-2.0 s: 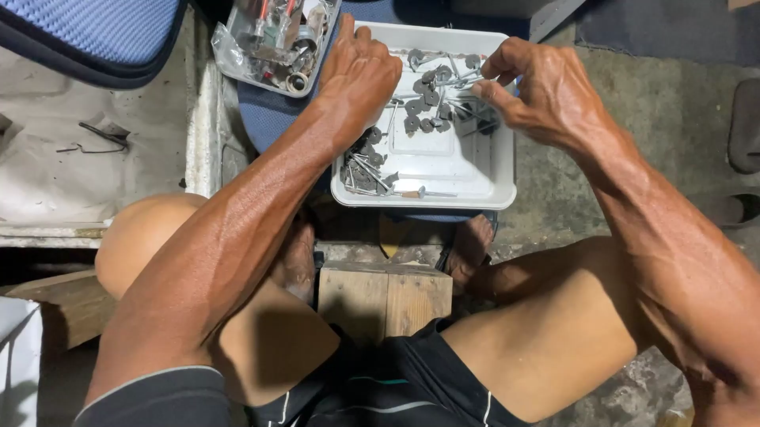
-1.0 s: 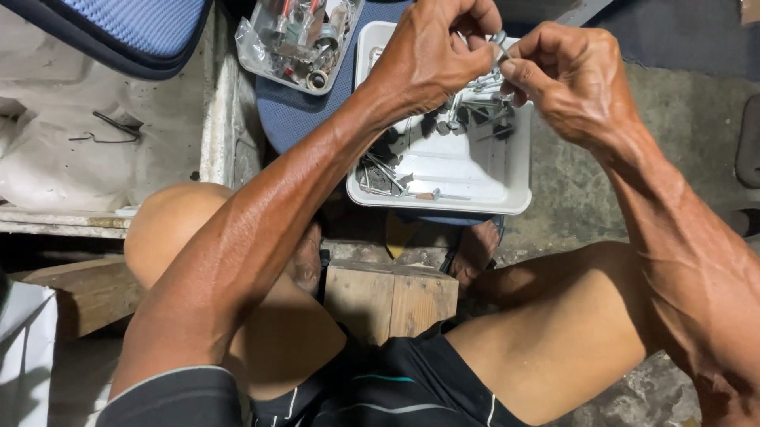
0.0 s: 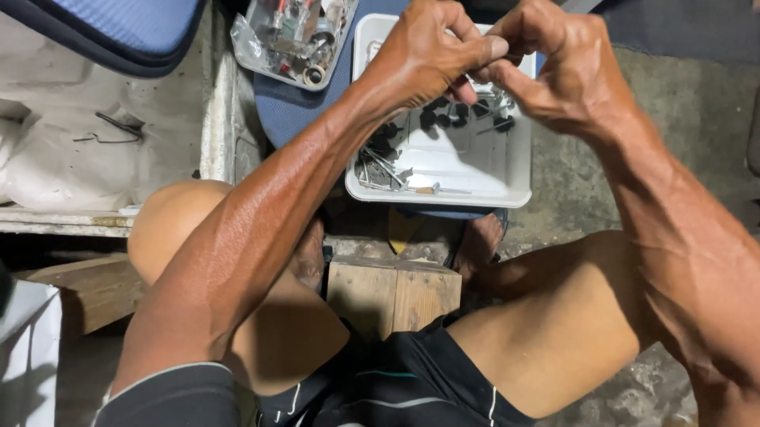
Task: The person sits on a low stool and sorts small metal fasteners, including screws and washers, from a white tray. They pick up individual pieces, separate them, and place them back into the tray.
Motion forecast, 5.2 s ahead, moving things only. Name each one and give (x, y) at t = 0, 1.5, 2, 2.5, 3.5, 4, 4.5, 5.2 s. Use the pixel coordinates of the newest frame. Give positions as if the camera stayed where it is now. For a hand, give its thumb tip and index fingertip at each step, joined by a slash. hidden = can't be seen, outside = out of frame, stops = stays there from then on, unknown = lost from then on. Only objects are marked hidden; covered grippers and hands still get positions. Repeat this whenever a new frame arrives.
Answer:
silver roofing nail: hidden (501, 73) (491, 95) (485, 95) (436, 148) stops
silver roofing nail: hidden hidden hidden hidden hidden (495, 75) (484, 96) (483, 97)
left hand: (503, 45)/(479, 52) (417, 88)/(426, 114) (457, 79)/(459, 79) (466, 80)/(464, 80) (409, 82)/(425, 97) (433, 114)/(437, 120) (456, 82)/(454, 88) (485, 90)/(480, 97)
right hand: (487, 59)/(501, 53) (509, 74)/(500, 71) (497, 100)/(495, 94) (493, 100)/(490, 97) (482, 107)/(481, 88) (503, 70)/(514, 70) (496, 104)/(495, 97) (482, 103)/(490, 97)

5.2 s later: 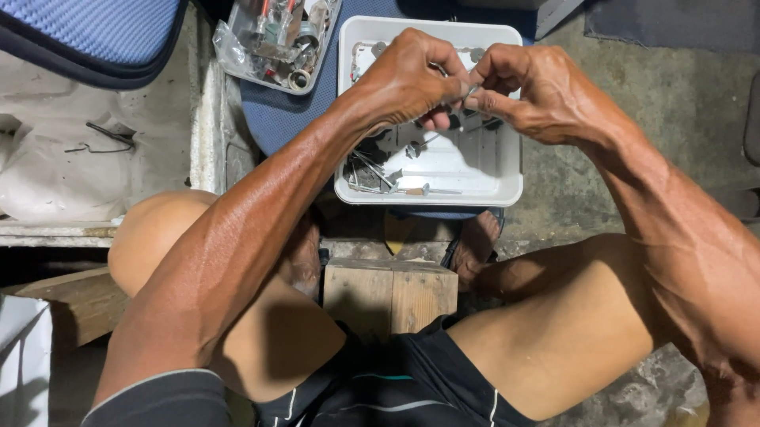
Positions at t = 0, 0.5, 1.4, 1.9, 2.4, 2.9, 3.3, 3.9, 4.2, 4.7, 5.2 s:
silver roofing nail: (468, 95) (451, 162) stops
silver roofing nail: hidden hidden (478, 67) (467, 91) (465, 94) (480, 131) (470, 167) stops
silver roofing nail: hidden hidden hidden hidden hidden hidden hidden (479, 73) (488, 89) (473, 89) (480, 81)
left hand: (470, 87)/(465, 94) (373, 83)/(401, 94) (404, 100)/(424, 120) (447, 75)/(446, 77) (458, 76)/(455, 76) (443, 102)/(451, 102) (471, 87)/(465, 97) (446, 102)/(440, 127) (454, 93)/(457, 102) (461, 79)/(459, 70) (475, 79)/(471, 76)
right hand: (467, 100)/(475, 94) (477, 118)/(485, 103) (479, 65)/(492, 57) (476, 93)/(478, 85) (468, 102)/(472, 96) (488, 136)/(494, 127) (476, 108)/(473, 69) (485, 74)/(486, 69) (496, 81)/(490, 82) (490, 86)/(486, 89) (481, 86)/(489, 70)

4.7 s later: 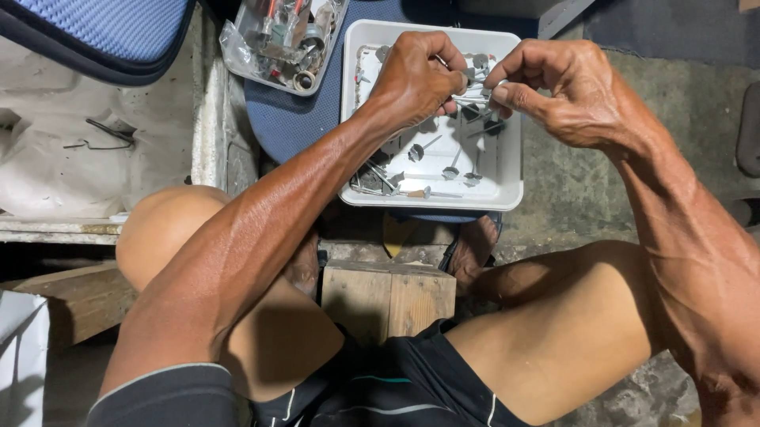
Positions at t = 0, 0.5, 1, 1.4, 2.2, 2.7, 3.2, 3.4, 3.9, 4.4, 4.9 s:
silver roofing nail: (477, 93) (484, 84) (431, 155) stops
silver roofing nail: hidden hidden hidden hidden (473, 101) (464, 95) (471, 117) (453, 171) stops
left hand: (465, 82)/(463, 74) (479, 83)/(476, 79) (422, 42)/(429, 58) (407, 79)/(418, 108) (448, 80)/(446, 86) (450, 93)/(449, 96) (454, 65)/(449, 80) (440, 80)/(446, 96) (436, 84)/(443, 107) (456, 77)/(458, 78) (454, 80)/(458, 86)
right hand: (495, 89)/(490, 92) (486, 90)/(493, 74) (501, 115)/(491, 107) (504, 112)/(493, 123) (488, 108)/(481, 109) (486, 90)/(481, 91) (482, 114)/(482, 120) (508, 119)/(500, 114) (507, 139)/(500, 128) (493, 114)/(487, 94) (488, 109)/(479, 103)

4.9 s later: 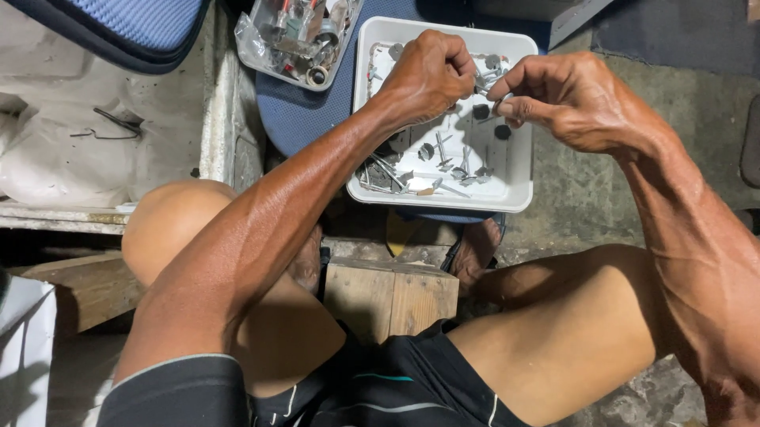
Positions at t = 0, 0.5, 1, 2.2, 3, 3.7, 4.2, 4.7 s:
silver roofing nail: (492, 95) (489, 84) (445, 153) (445, 153) hidden hidden hidden hidden
silver roofing nail: hidden hidden hidden (511, 90) (508, 131) hidden hidden hidden
silver roofing nail: hidden hidden hidden hidden hidden (525, 91) (507, 95) (510, 88)
left hand: (466, 80)/(471, 85) (474, 75)/(480, 84) (476, 51)/(471, 65) (496, 66)/(493, 71) (481, 47)/(480, 55) (471, 77)/(478, 105) (486, 82)/(483, 83) (488, 74)/(493, 76)
right hand: (501, 110)/(492, 103) (486, 98)/(486, 63) (508, 130)/(504, 106) (527, 102)/(526, 94) (514, 128)/(507, 118) (533, 97)/(532, 100) (524, 108)/(515, 114) (523, 95)/(518, 101)

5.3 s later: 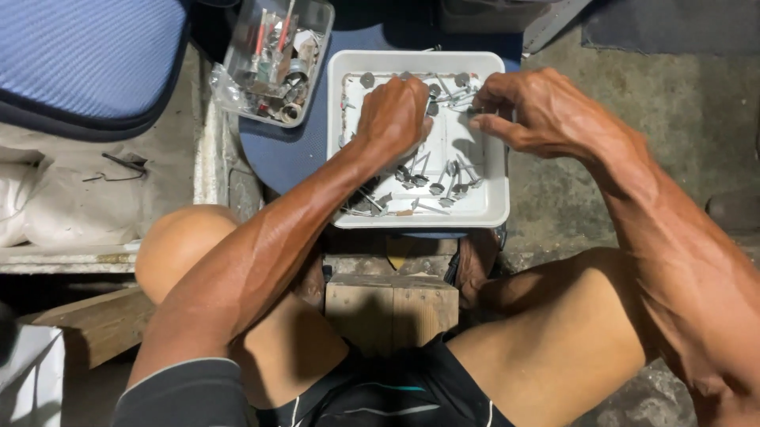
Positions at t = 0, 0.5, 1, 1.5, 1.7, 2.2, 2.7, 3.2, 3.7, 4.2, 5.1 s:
silver roofing nail: hidden hidden (457, 100) (473, 92) (474, 93) (463, 104) (468, 98) hidden hidden hidden hidden
left hand: (416, 119)/(415, 124) (400, 104)/(410, 115) (435, 96)/(439, 97) (419, 101)/(413, 115) (429, 91)/(429, 104) (447, 89)/(442, 92) (460, 86)/(461, 95) (415, 112)/(408, 106) (395, 87)/(404, 96) (386, 72)/(394, 55) (424, 90)/(423, 96)
right hand: (476, 123)/(484, 110) (466, 122)/(471, 116) (466, 103)/(460, 101) (477, 92)/(480, 86) (481, 94)/(480, 91) (480, 101)/(471, 101) (471, 106)/(468, 87) (468, 137)/(471, 112) (471, 123)/(470, 108) (486, 132)/(476, 114) (458, 101)/(461, 106)

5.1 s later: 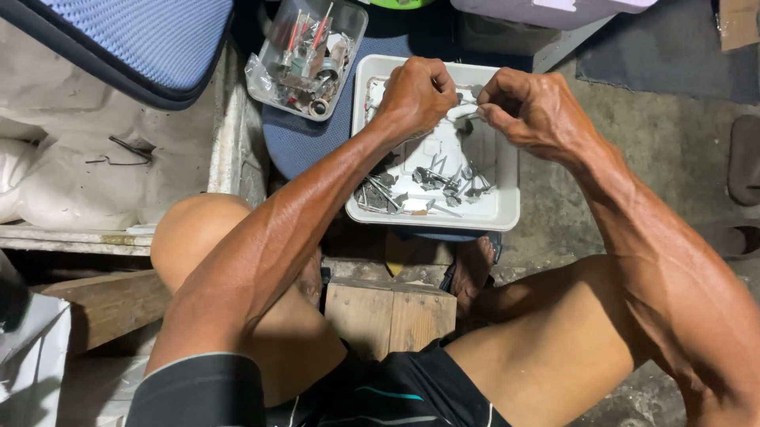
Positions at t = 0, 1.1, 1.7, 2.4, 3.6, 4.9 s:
silver roofing nail: hidden hidden hidden (494, 75) (478, 89) (446, 147)
left hand: (449, 97)/(450, 102) (474, 88)/(474, 101) (428, 117)/(433, 115) (437, 92)/(441, 106) (464, 78)/(466, 83) (460, 82)/(460, 86)
right hand: (485, 108)/(487, 113) (478, 105)/(486, 102) (488, 119)/(481, 105) (508, 89)/(507, 93) (483, 93)/(484, 87) (517, 106)/(518, 106)

